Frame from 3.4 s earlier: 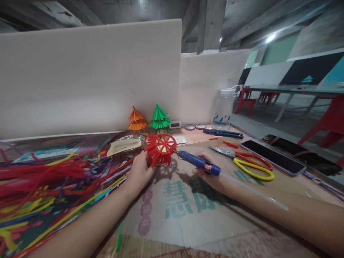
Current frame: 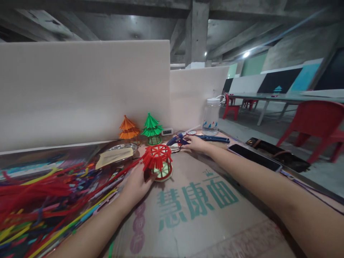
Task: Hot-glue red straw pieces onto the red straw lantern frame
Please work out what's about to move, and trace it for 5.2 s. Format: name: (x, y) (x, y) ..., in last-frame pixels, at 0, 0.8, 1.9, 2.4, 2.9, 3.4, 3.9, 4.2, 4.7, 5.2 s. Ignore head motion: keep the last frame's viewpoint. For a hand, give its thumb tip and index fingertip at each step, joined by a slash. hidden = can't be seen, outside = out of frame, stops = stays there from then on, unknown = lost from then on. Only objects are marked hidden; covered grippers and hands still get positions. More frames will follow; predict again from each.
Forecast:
short red straw piece: (217, 148) (215, 147) (182, 162) (184, 173) (200, 146) hidden hidden hidden hidden hidden
short red straw piece: hidden hidden hidden hidden hidden (134, 163) (173, 191) (168, 185) (168, 186) (170, 187)
left hand: (156, 172)/(155, 169) (156, 172)/(155, 169) (143, 170)/(143, 161) (144, 186)/(146, 192) (138, 175)/(141, 178) (133, 162)/(134, 168) (165, 191)/(169, 194) (163, 184)/(163, 189) (165, 185)/(166, 189) (166, 187)/(166, 190)
right hand: (184, 147)/(184, 140) (217, 149)/(218, 149) (178, 170)/(181, 168) (191, 172)/(189, 178) (199, 146)/(198, 147) (182, 172)/(182, 176) (176, 183)/(178, 189) (176, 151)/(173, 142) (191, 151)/(192, 156) (185, 167)/(187, 172)

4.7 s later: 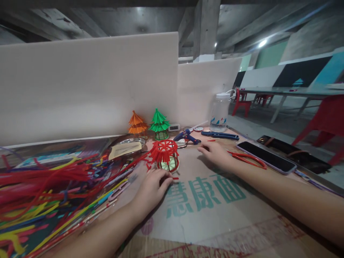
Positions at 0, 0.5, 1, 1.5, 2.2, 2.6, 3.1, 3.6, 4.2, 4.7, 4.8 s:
short red straw piece: (175, 178) (177, 180) (177, 181) (177, 182) (179, 170) (178, 169) (184, 161) (184, 163) (184, 162) hidden hidden
left hand: (172, 178)/(172, 182) (173, 180)/(173, 183) (173, 179)/(172, 184) (174, 180)/(172, 185) (165, 172)/(161, 171) (165, 167)/(160, 156) (164, 169)/(166, 164) (164, 172)/(166, 168) (165, 171)/(166, 167) (163, 168)/(166, 158) (164, 169)/(167, 159)
right hand: (198, 147)/(199, 152) (192, 162)/(194, 167) (177, 184)/(179, 188) (179, 184)/(176, 184) (182, 173)/(182, 176) (181, 173)/(181, 176) (188, 166)/(192, 172) (186, 170)/(188, 174) (187, 166)/(190, 171) (187, 164)/(181, 153) (185, 169)/(179, 156)

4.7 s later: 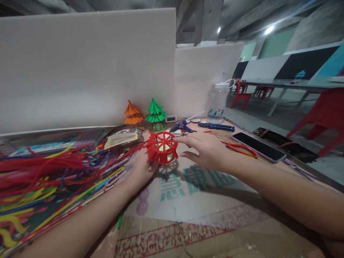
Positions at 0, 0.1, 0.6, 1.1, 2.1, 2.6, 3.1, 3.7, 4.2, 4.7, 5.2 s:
left hand: (159, 157)/(162, 147) (159, 157)/(162, 149) (160, 158)/(164, 151) (157, 158)/(161, 150) (157, 159)/(161, 151) (157, 159)/(161, 151) (157, 159)/(162, 152) (146, 154)/(153, 145) (138, 148)/(142, 147) (139, 150)/(143, 149) (141, 152)/(142, 153)
right hand: (180, 152)/(175, 142) (179, 157)/(173, 145) (177, 160)/(171, 151) (179, 157)/(174, 145) (187, 139)/(187, 148) (178, 144)/(182, 152) (188, 132)/(187, 141) (188, 141)/(194, 147) (191, 143)/(187, 142) (190, 143)/(187, 137) (188, 145)/(185, 138)

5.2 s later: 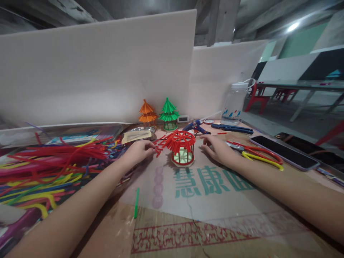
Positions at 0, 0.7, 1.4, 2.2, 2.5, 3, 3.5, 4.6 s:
red straw lantern frame: (182, 148) (182, 148) (182, 148) (182, 148) (181, 148) (176, 146) (170, 143) (170, 143)
blue hot glue gun: (194, 126) (193, 126) (217, 131) (228, 131) (223, 137) (222, 147) (215, 162) (212, 163)
left hand: (154, 149)/(155, 150) (157, 149)/(161, 151) (163, 153)/(168, 152) (164, 153)/(167, 153) (178, 159)/(180, 150) (176, 156)/(178, 150) (168, 154)/(170, 147) (167, 152)/(170, 147)
right hand: (202, 146)/(198, 138) (195, 133)/(197, 129) (208, 137)/(206, 138) (213, 137)/(210, 139) (215, 143)/(211, 148) (208, 155)/(209, 146) (202, 169)/(206, 165) (199, 169)/(202, 160)

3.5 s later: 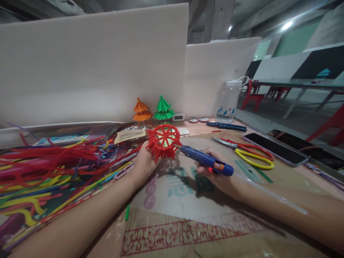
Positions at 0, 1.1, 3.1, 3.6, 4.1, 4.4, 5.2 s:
blue hot glue gun: (207, 161) (204, 161) (203, 164) (202, 166) (201, 166) (201, 164) (202, 162)
right hand: (194, 168)/(199, 163) (192, 167)/(195, 158) (192, 172)/(192, 161) (192, 173)/(190, 159) stops

